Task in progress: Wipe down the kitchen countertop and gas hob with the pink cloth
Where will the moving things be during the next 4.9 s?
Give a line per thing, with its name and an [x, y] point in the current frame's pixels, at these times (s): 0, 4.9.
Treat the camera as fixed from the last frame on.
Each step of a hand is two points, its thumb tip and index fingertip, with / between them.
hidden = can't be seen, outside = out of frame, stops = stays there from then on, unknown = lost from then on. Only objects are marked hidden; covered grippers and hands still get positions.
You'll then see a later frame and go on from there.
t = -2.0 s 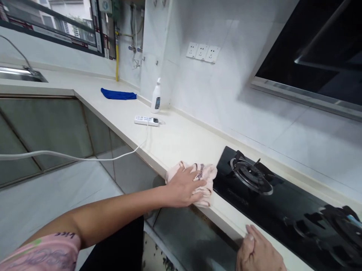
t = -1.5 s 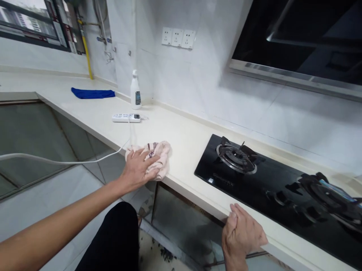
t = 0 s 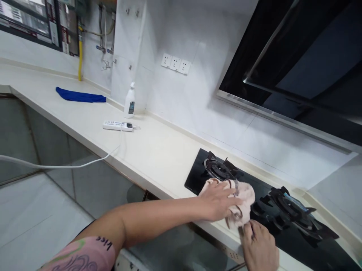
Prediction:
pink cloth: [232, 199] [172, 181]
left hand: [233, 214]/[240, 203] [177, 185]/[181, 177]
right hand: [245, 223]/[245, 221] [215, 216]/[216, 207]

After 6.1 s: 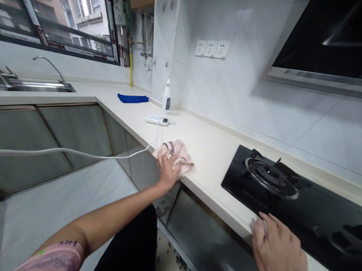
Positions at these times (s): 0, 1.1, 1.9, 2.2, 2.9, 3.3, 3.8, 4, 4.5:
pink cloth: [175, 157] [217, 190] outside [345, 206] [285, 204] [272, 203] [229, 169] [227, 159] [230, 149]
left hand: [178, 164]/[179, 156] [205, 163]/[204, 160] [198, 162]/[196, 161] [197, 160]/[196, 159] [198, 161]/[197, 160] [196, 161]/[196, 158] [196, 162]/[196, 158] [196, 163]/[196, 158] [194, 159]/[195, 156]
right hand: [259, 221]/[261, 213] [206, 195]/[212, 183] outside outside [280, 200]/[286, 200] [268, 199]/[276, 193] [229, 167]/[231, 162] [225, 155]/[230, 153] [228, 144]/[237, 144]

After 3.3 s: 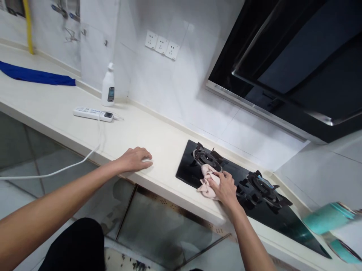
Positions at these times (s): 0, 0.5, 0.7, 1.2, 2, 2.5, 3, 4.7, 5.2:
pink cloth: [210, 182] [182, 163] [179, 155] [181, 146] [198, 181] [253, 208] [304, 232] [271, 238] [338, 270]
left hand: [152, 161]/[151, 158] [152, 163]/[151, 158] [151, 163]/[151, 158] [149, 160]/[149, 156] [148, 156]/[147, 153] [146, 155]/[144, 153] [144, 151]/[141, 151] unknown
right hand: [208, 180]/[212, 174] [181, 162]/[183, 157] [178, 152]/[182, 149] [180, 142]/[187, 141] [197, 183]/[200, 177] unknown

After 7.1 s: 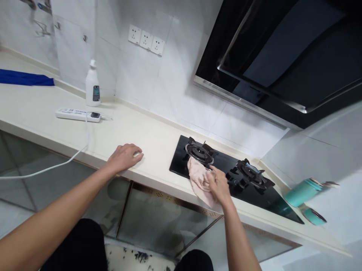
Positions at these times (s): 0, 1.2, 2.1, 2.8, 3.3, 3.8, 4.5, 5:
pink cloth: [201, 181] [233, 191] [255, 189] [252, 186] [250, 178] [236, 172] [220, 156] [220, 166]
left hand: [142, 155]/[141, 154] [141, 154]/[139, 154] [138, 156]/[135, 154] [136, 156]/[132, 154] [139, 155]/[134, 154] [136, 159]/[135, 156] [139, 157]/[136, 156] [140, 155]/[138, 155]
right hand: [207, 173]/[210, 169] [235, 198]/[235, 192] [243, 176]/[247, 184] [243, 173]/[246, 180] [250, 167]/[250, 170] [228, 169]/[231, 170] [219, 158]/[214, 152] [222, 170]/[222, 171]

